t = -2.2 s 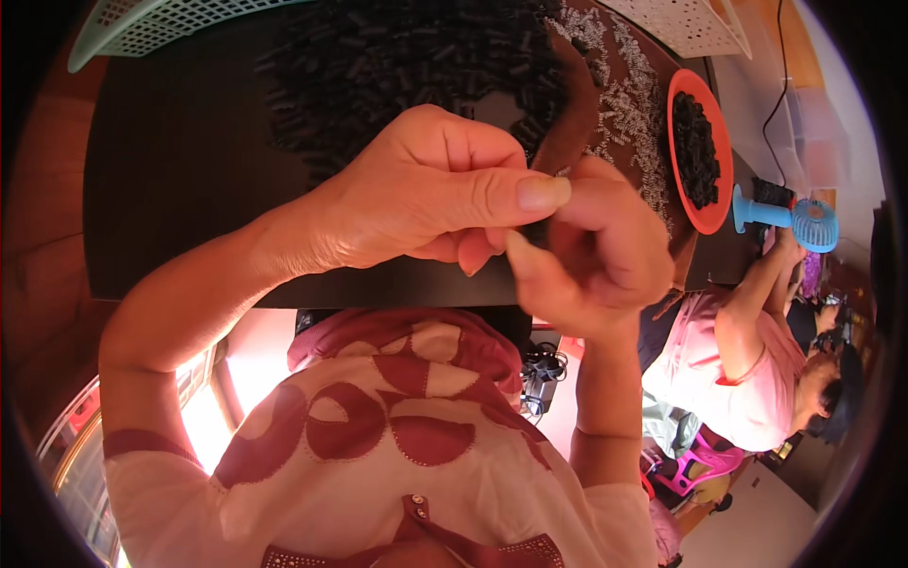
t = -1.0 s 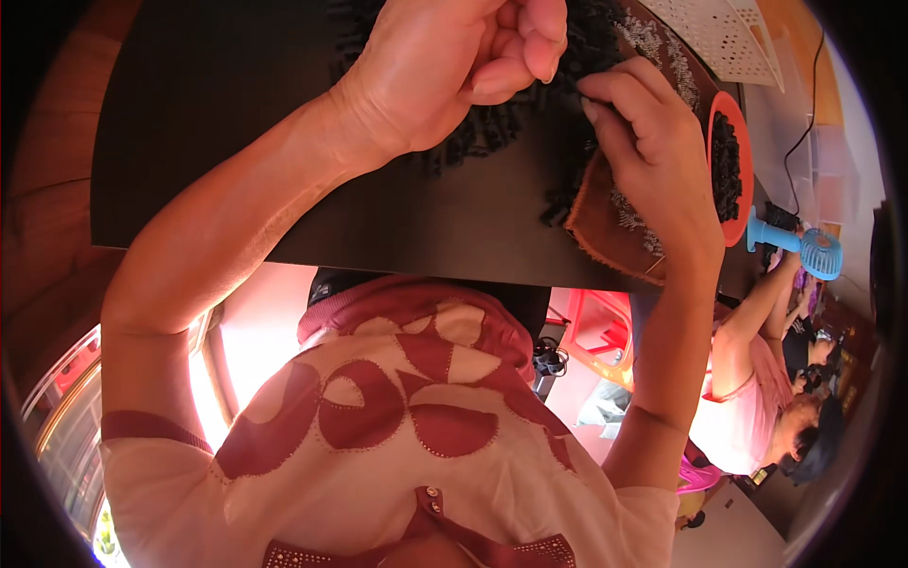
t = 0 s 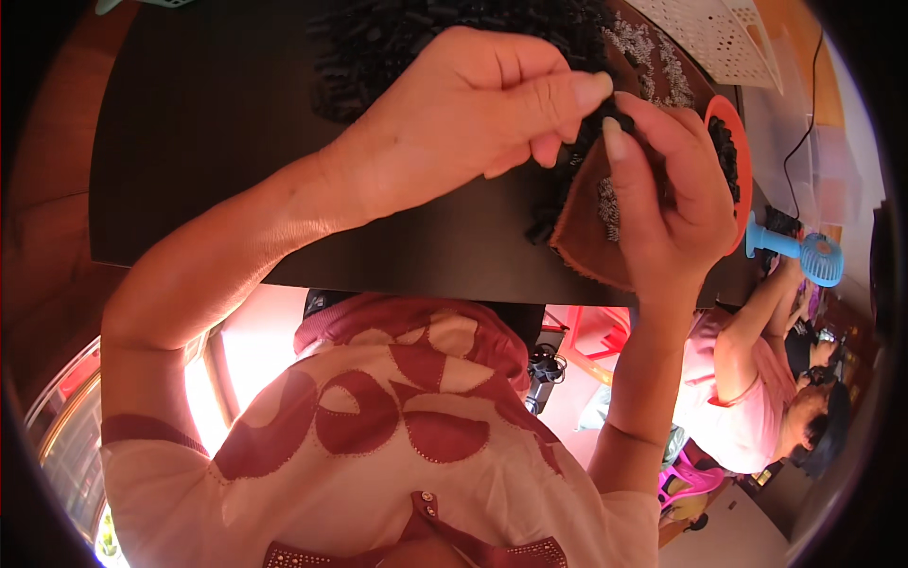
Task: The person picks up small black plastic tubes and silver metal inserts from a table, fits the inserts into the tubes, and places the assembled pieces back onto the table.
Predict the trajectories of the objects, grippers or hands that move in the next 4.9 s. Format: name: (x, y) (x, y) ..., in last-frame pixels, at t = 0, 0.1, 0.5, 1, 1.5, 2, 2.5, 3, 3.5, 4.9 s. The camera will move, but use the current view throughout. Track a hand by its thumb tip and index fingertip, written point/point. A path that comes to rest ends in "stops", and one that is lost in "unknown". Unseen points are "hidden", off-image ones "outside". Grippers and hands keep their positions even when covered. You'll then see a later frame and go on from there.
small black plastic tube: (613, 115) (613, 117) (614, 127) (615, 141) (598, 137) (590, 142) (602, 151) (599, 129) (557, 20) (583, 106)
small silver metal spring insert: hidden hidden hidden hidden hidden hidden (625, 156) (611, 125) hidden hidden
small black plastic plunger piece: hidden hidden hidden hidden hidden hidden hidden hidden (557, 99) (631, 148)
left hand: (593, 74)/(570, 130) (607, 113)/(582, 146) (606, 132)/(600, 152) (592, 125)/(602, 158) (583, 89)/(585, 144) (577, 93)/(574, 142) (593, 115)/(593, 150) (584, 92)/(588, 135) outside/(539, 32) (569, 67)/(567, 114)
right hand: (614, 130)/(625, 101) (603, 132)/(616, 97) (637, 186)/(635, 101) (617, 178)/(628, 137) (699, 190)/(699, 175) (679, 179)/(681, 173) (652, 168)/(650, 159) (629, 137)/(632, 128) (585, 118)/(582, 103) (644, 159)/(644, 133)

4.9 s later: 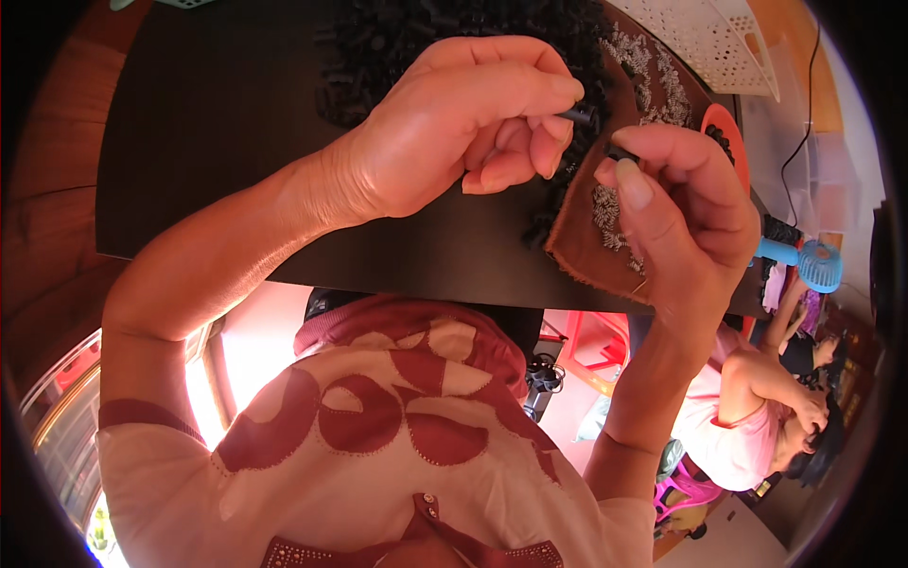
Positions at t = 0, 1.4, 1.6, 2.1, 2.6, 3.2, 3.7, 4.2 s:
small black plastic tube: (575, 114) (588, 177) (579, 175) (579, 193) (590, 201) (588, 221) (579, 231) hidden
small black plastic plunger piece: (621, 153) (598, 186) (588, 186) (586, 209) (595, 219) (583, 240) (574, 242) hidden
left hand: (561, 76)/(560, 121) (591, 144)/(574, 176) (588, 136)/(571, 178) (593, 152)/(580, 187) (602, 162)/(579, 194) (615, 172)/(570, 222) (611, 185)/(560, 233) (585, 109)/(535, 197)
right hand: (634, 164)/(634, 139) (612, 194)/(623, 187) (604, 197)/(612, 190) (584, 224)/(592, 218) (586, 240)/(600, 230) (539, 234)/(584, 171) (540, 229)/(587, 215) (700, 202)/(716, 180)

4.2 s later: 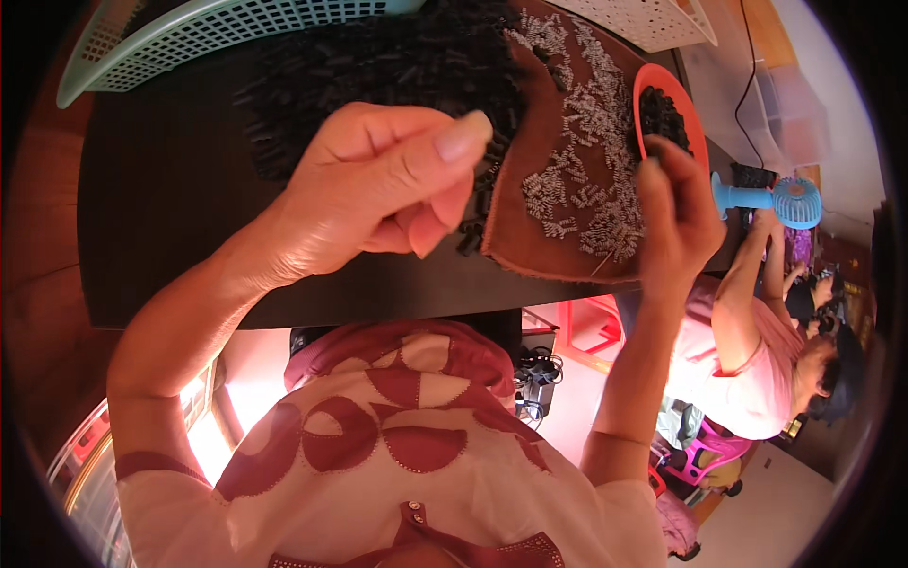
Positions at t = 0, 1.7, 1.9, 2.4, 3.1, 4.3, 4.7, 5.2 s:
small black plastic tube: hidden hidden hidden hidden (470, 105) (456, 141) stops
left hand: (458, 111)/(437, 210) (393, 7)/(422, 85) (394, 15)/(420, 101) outside/(363, 57) outside/(397, 70) (442, 74)/(456, 151) (438, 87)/(453, 141) (432, 84)/(443, 146)
right hand: (641, 167)/(655, 141) (618, 164)/(616, 152) (620, 180)/(619, 168) (528, 138)/(523, 125) (486, 123)/(478, 89) (616, 155)/(618, 145) (604, 154)/(600, 140) (618, 149)/(613, 132)

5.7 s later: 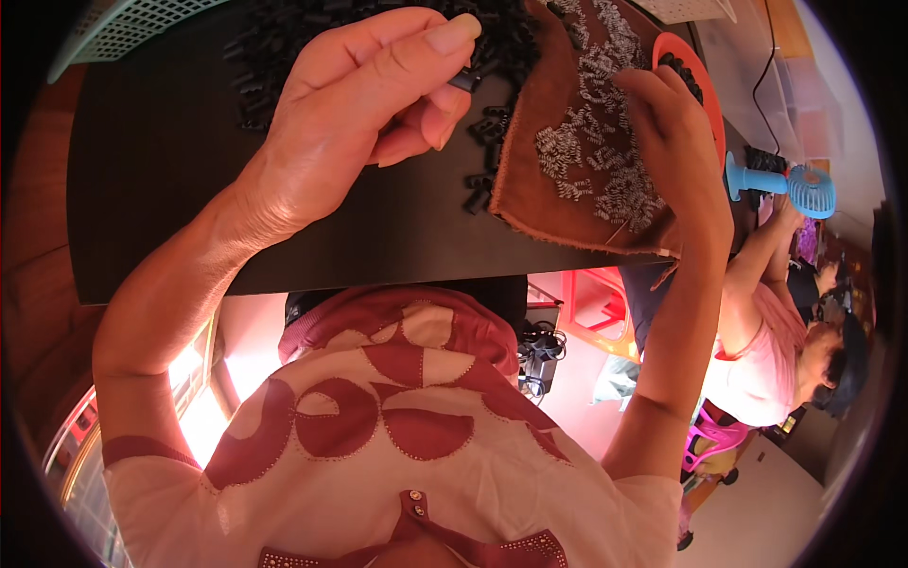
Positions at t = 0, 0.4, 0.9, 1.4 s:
right hand: (637, 95)/(624, 76) (635, 67)/(620, 49) (625, 61)/(611, 46) (629, 55)/(617, 39)

